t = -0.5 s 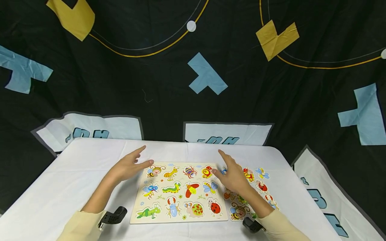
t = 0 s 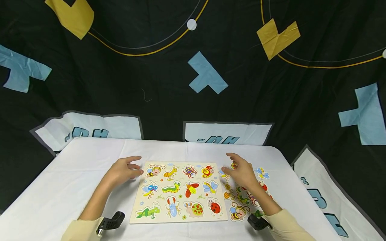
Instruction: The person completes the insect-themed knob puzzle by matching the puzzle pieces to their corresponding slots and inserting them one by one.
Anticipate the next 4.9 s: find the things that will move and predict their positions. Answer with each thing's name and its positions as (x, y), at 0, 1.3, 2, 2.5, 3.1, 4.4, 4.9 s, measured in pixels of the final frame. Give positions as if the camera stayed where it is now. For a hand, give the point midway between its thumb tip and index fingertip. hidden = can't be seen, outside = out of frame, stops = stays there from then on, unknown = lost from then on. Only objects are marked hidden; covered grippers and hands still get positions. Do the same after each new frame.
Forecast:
bee puzzle piece: (239, 212) (239, 212) (237, 213) (237, 213) (237, 213) (221, 197) (210, 185)
left hand: (138, 164) (136, 181) stops
right hand: (220, 160) (227, 189) (231, 208) (232, 210) (232, 210) (217, 194) (206, 182)

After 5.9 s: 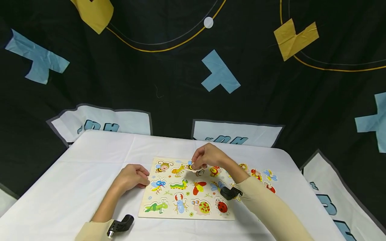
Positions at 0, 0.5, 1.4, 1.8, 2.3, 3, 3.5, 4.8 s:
bee puzzle piece: (193, 167) (181, 160) (166, 158) (164, 162) (162, 165) stops
right hand: (189, 164) (177, 158) (161, 156) (161, 159) (158, 163) stops

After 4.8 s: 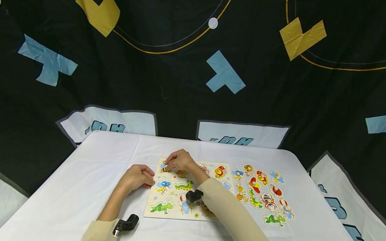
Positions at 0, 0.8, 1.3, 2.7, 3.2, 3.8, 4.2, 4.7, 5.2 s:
right hand: (162, 166) (178, 163) (188, 164) (227, 182) (231, 190) (234, 194) stops

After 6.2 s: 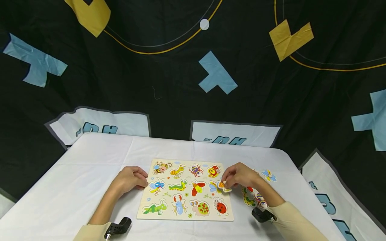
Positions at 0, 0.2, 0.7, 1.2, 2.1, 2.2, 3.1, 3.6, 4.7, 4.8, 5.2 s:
orange ant puzzle piece: (224, 185) (222, 184) (214, 179) (202, 174) (187, 169) (185, 169) (176, 171) stops
right hand: (219, 183) (217, 181) (208, 177) (198, 172) (182, 166) (181, 166) (173, 168) (172, 169) (171, 170) (171, 170) (176, 169)

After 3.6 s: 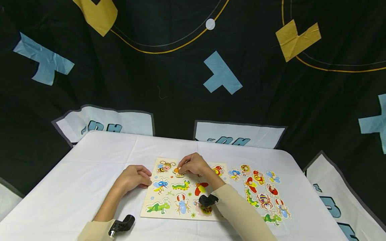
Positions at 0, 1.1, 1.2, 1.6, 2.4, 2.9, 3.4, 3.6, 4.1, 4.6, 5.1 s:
right hand: (175, 169) (175, 169) (175, 169) (179, 168) (198, 164) (211, 164) (225, 167) (230, 170) (242, 178) (250, 186) (255, 192)

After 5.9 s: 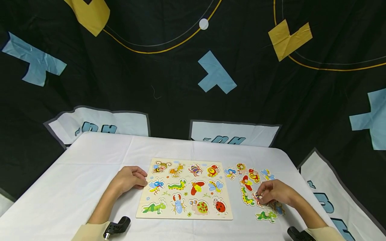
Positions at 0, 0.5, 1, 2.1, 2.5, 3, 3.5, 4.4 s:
striped spider puzzle piece: (260, 199) (260, 199) (259, 197) (246, 183) (238, 180) (231, 177) (223, 174) (206, 170)
right hand: (253, 197) (254, 197) (254, 195) (239, 182) (233, 179) (226, 176) (218, 173) (201, 168)

